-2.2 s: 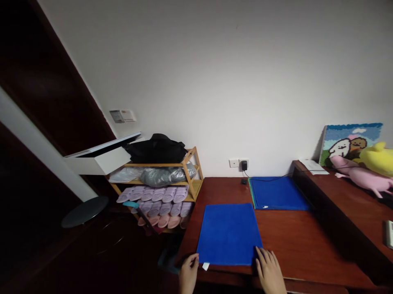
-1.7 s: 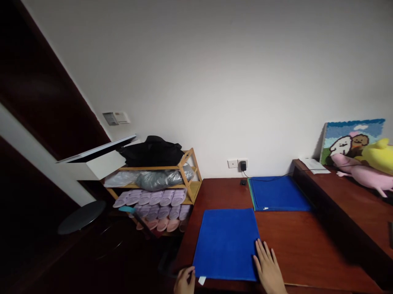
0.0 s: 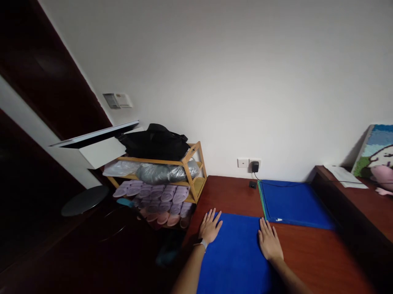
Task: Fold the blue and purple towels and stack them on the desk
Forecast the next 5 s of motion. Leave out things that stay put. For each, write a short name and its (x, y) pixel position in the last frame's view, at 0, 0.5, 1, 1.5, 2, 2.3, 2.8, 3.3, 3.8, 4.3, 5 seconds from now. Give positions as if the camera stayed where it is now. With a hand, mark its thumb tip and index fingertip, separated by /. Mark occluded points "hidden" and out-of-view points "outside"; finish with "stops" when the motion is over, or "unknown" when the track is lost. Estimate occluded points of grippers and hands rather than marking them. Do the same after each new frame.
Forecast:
left hand: (221, 221)/(220, 211) (257, 238)/(257, 225) (222, 230)/(220, 218) (222, 229)/(220, 217) (260, 231)/(260, 220) (224, 225)/(223, 214) (236, 222)/(235, 211) (226, 223)/(223, 213) (255, 232)/(253, 219) (219, 228)/(213, 216) (219, 228)/(214, 216)

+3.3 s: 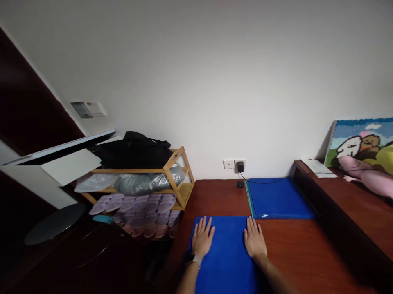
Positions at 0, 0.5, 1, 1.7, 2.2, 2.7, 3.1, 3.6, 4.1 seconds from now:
left hand: (214, 228)/(211, 217) (242, 232)/(240, 220) (207, 233)/(201, 222) (206, 234)/(202, 222) (249, 230)/(248, 217) (203, 223)/(200, 214) (241, 241)/(239, 226) (207, 249)/(200, 235) (214, 245)/(210, 230)
right hand: (245, 230)/(247, 219) (246, 231)/(247, 220) (246, 231)/(248, 220) (246, 231)/(248, 219) (247, 236)/(246, 222) (246, 231)/(248, 220) (246, 232)/(248, 220) (246, 232)/(248, 220) (248, 250)/(250, 235)

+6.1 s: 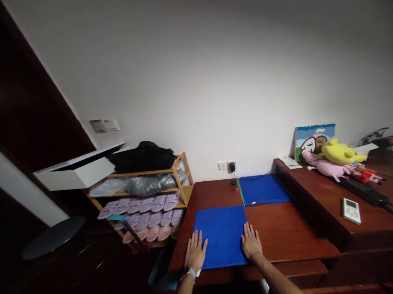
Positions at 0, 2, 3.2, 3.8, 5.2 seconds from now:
right hand: (243, 238)/(245, 227) (240, 237)/(242, 226) (237, 215)/(239, 208) stops

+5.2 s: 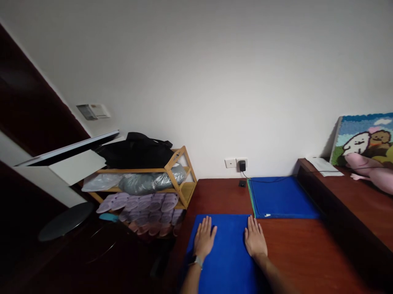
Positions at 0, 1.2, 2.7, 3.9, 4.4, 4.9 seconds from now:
left hand: (216, 229)/(211, 218) (187, 255)/(184, 242) (204, 246)/(199, 232) (198, 261)/(193, 245) (249, 272)/(246, 250) (198, 272)/(193, 253)
right hand: (246, 229)/(249, 218) (246, 242)/(249, 229) (250, 262)/(251, 244) (250, 273)/(254, 254) (250, 276)/(249, 256) (250, 275)/(253, 256)

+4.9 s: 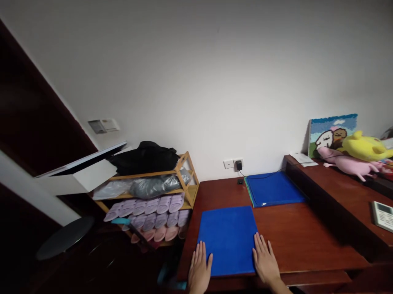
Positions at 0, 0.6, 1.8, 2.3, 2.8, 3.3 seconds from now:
left hand: (209, 254)/(203, 240) (212, 249)/(206, 237) (210, 233)/(205, 224) (227, 228)/(223, 218) (209, 232)/(203, 223) (224, 220)/(222, 210)
right hand: (253, 248)/(254, 235) (250, 237)/(251, 225) (247, 227)/(249, 217) (248, 225)/(249, 215) (246, 217)/(248, 208) (244, 215)/(246, 206)

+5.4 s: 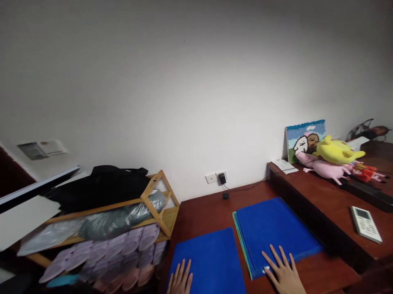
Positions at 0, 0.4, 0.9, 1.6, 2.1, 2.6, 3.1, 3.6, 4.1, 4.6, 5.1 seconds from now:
blue towel: (208, 265) (208, 265) (208, 265) outside outside outside (291, 259) (296, 254) (291, 256) (285, 256) (247, 262)
stack of blue and green towels: (273, 234) (284, 255) (286, 254) (290, 265) (290, 265) (290, 265) (290, 265) (290, 265) (290, 265) (283, 256) (248, 262)
left hand: (187, 278)/(189, 262) (243, 284)/(242, 262) outside outside outside outside (231, 228)/(234, 226) (261, 284)/(266, 281) outside (275, 284)/(270, 262) outside/(231, 273)
right hand: (265, 270)/(262, 252) (292, 275)/(288, 253) (315, 280)/(307, 261) outside outside outside (321, 205)/(310, 204) (339, 259)/(329, 255) (339, 273)/(334, 276) (308, 264)/(303, 247) (272, 271)/(270, 253)

